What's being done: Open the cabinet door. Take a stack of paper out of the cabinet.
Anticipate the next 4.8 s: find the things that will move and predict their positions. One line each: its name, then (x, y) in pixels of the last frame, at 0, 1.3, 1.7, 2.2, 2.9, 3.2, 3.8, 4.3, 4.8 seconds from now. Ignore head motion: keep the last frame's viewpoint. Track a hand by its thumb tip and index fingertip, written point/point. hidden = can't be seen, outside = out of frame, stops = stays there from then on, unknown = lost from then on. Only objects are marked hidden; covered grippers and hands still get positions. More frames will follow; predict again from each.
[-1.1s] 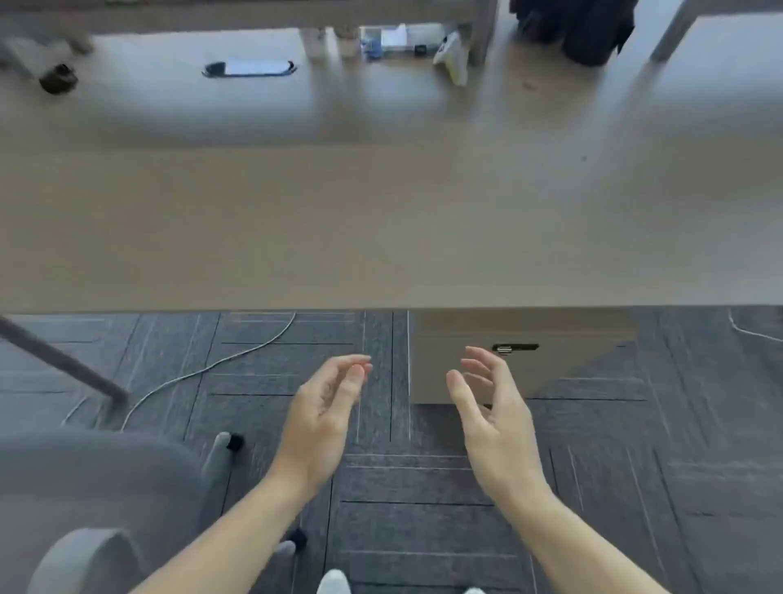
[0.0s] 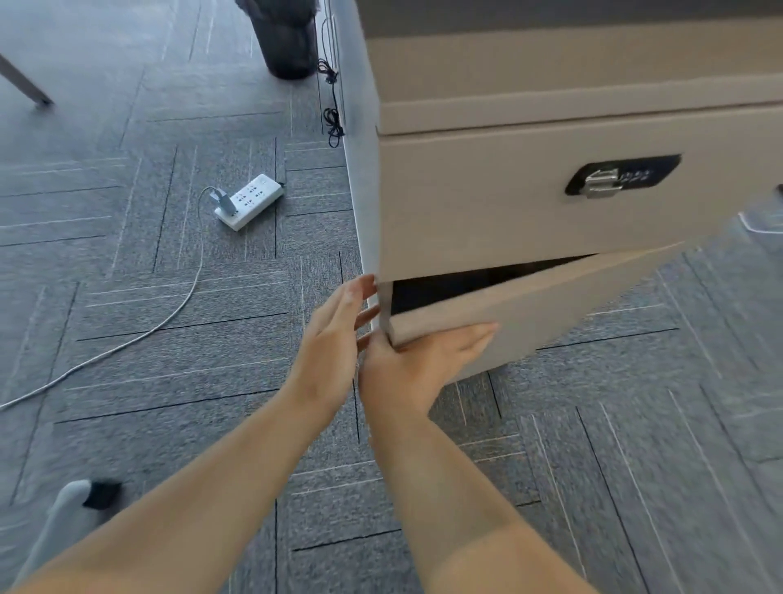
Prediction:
beige cabinet door: (526, 312) (712, 415) (644, 355) stops
stack of white paper: hidden (463, 298) (463, 298) (454, 294) (455, 294) (450, 303) (478, 332) outside hidden
left hand: (349, 284)/(382, 275) (440, 344)/(426, 332) unknown
right hand: (374, 324)/(491, 324) (663, 466)/(705, 513) (520, 388)/(513, 381) (477, 331)/(495, 316) (475, 321)/(487, 316) (480, 327)/(484, 327) (492, 385)/(489, 372) (765, 558)/(713, 532) unknown

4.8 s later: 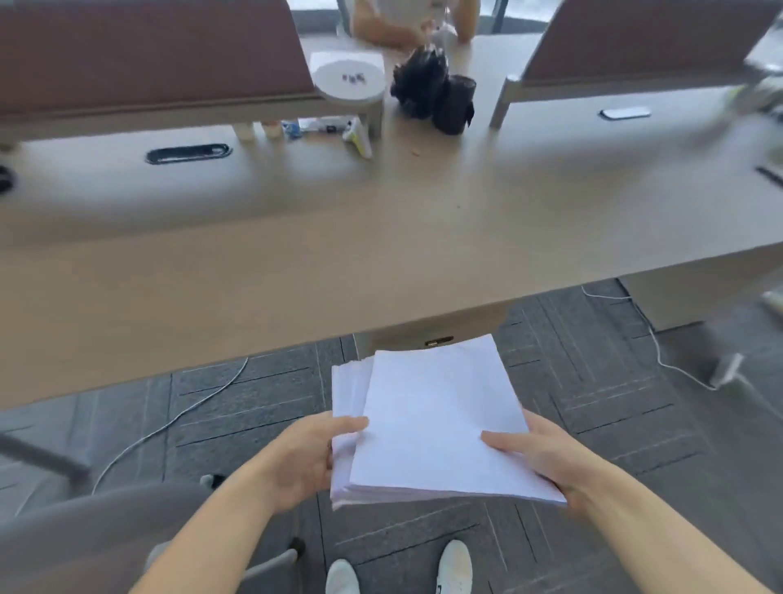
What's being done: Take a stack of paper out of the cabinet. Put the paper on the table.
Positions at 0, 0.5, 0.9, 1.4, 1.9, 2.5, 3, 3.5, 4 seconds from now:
stack of white paper: (434, 423) (255, 160) (223, 102) (233, 157) (233, 146) (232, 157) (238, 164) (241, 172) (279, 189)
left hand: (371, 431)/(378, 427) (218, 201)/(204, 171) (199, 163)/(191, 134) (216, 193)/(204, 182) (195, 173)/(194, 160) (203, 193)/(208, 173) (211, 206)/(217, 186) (223, 231)/(221, 212) (253, 216)/(245, 215)
right hand: (481, 440)/(472, 419) (311, 196)/(318, 165) (283, 169)/(280, 156) (271, 181)/(267, 157) (273, 160)/(271, 150) (278, 178)/(273, 164) (287, 189)/(279, 180) (295, 200)/(290, 190) (316, 197)/(320, 204)

